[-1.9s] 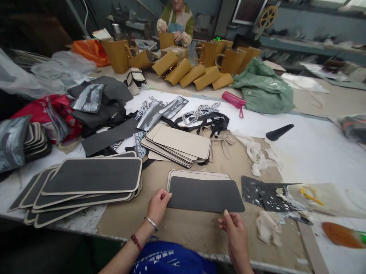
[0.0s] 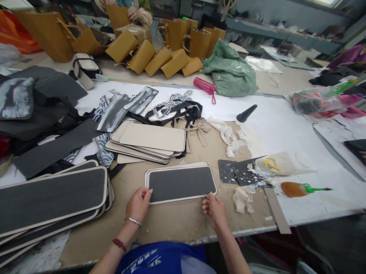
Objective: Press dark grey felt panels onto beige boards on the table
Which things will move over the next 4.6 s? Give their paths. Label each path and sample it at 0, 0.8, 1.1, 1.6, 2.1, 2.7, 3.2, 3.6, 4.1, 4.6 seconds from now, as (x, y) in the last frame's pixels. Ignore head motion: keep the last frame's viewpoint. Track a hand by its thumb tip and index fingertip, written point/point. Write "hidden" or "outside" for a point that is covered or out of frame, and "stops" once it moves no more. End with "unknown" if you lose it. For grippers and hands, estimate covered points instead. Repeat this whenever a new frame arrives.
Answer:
right hand: (209, 191)/(208, 199) (215, 188)/(214, 188) (213, 188)/(214, 189) (213, 188)/(214, 190) (212, 188)/(213, 190) (211, 186)/(214, 189) (212, 185)/(215, 188) stops

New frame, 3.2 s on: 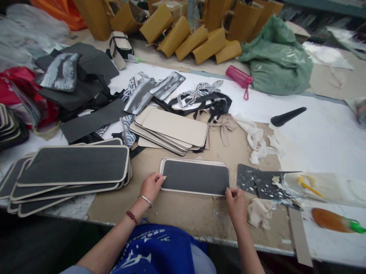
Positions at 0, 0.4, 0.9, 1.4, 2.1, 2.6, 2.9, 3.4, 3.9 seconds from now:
left hand: (164, 177)/(161, 183) (164, 176)/(161, 182) (164, 177)/(161, 183) (164, 176)/(161, 182) (164, 177)/(162, 182) (163, 178)/(165, 178) (206, 191)/(208, 176) (196, 186)/(195, 167) (186, 180)/(186, 163)
right hand: (228, 189)/(229, 192) (227, 189)/(229, 193) (228, 189)/(229, 192) (229, 189)/(229, 192) (228, 187)/(229, 192) (227, 188)/(228, 191) (227, 187)/(228, 192) (226, 187)/(228, 191) (236, 187)/(236, 191)

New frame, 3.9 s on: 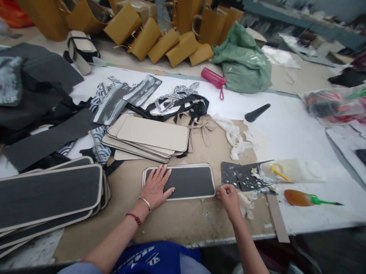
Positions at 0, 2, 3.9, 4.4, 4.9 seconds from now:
dark grey felt panel: (180, 183) (192, 185) (32, 205) stops
dark grey felt panel: (144, 91) (144, 91) (142, 86) (145, 85) (149, 114)
beige rounded board: (180, 183) (190, 188) (33, 206) stops
left hand: (172, 188)/(170, 170) (163, 188)/(152, 167) unknown

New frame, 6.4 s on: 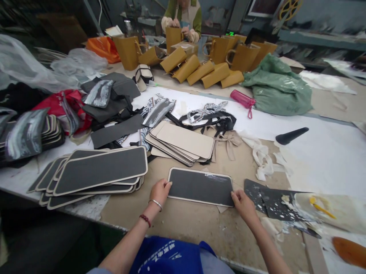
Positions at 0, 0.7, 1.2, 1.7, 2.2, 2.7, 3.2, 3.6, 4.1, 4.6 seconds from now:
left hand: (170, 183)/(168, 189) (170, 183)/(168, 189) (171, 183)/(169, 189) (170, 183)/(168, 188) (174, 183)/(173, 178) (189, 185)/(184, 171) stops
right hand: (232, 193)/(236, 199) (232, 192)/(235, 198) (231, 193)/(234, 198) (231, 193)/(234, 198) (230, 192)/(234, 197) (231, 192)/(234, 197) (231, 191)/(234, 194) (188, 187)/(190, 171) (212, 180)/(216, 166) (219, 178)/(224, 166)

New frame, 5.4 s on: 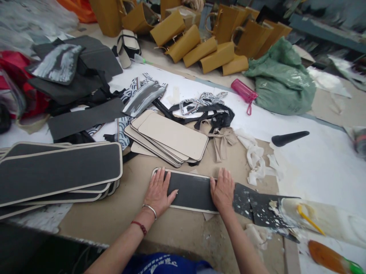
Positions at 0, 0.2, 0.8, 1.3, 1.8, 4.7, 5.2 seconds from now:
dark grey felt panel: (188, 190) (188, 192) (187, 190) (194, 199) (198, 212) hidden (43, 178)
dark grey felt panel: (145, 99) (145, 99) (145, 99) (145, 99) (145, 99) (168, 216) (187, 193)
beige rounded board: (188, 191) (188, 191) (187, 189) (193, 196) (198, 208) hidden (42, 178)
right hand: (215, 180)/(222, 171) (225, 193)/(226, 189) (218, 201)/(221, 196) (220, 204)/(223, 199) (179, 213)/(177, 206) (209, 262)/(215, 256) (229, 204)/(228, 203)

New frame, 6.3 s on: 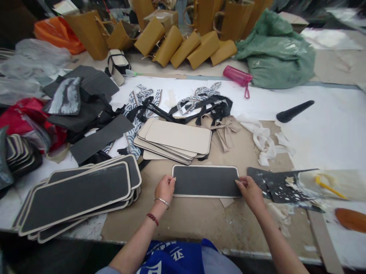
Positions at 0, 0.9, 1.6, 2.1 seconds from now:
left hand: (173, 179)/(173, 183) (173, 179)/(172, 183) (172, 179)/(172, 182) (181, 182)/(181, 175)

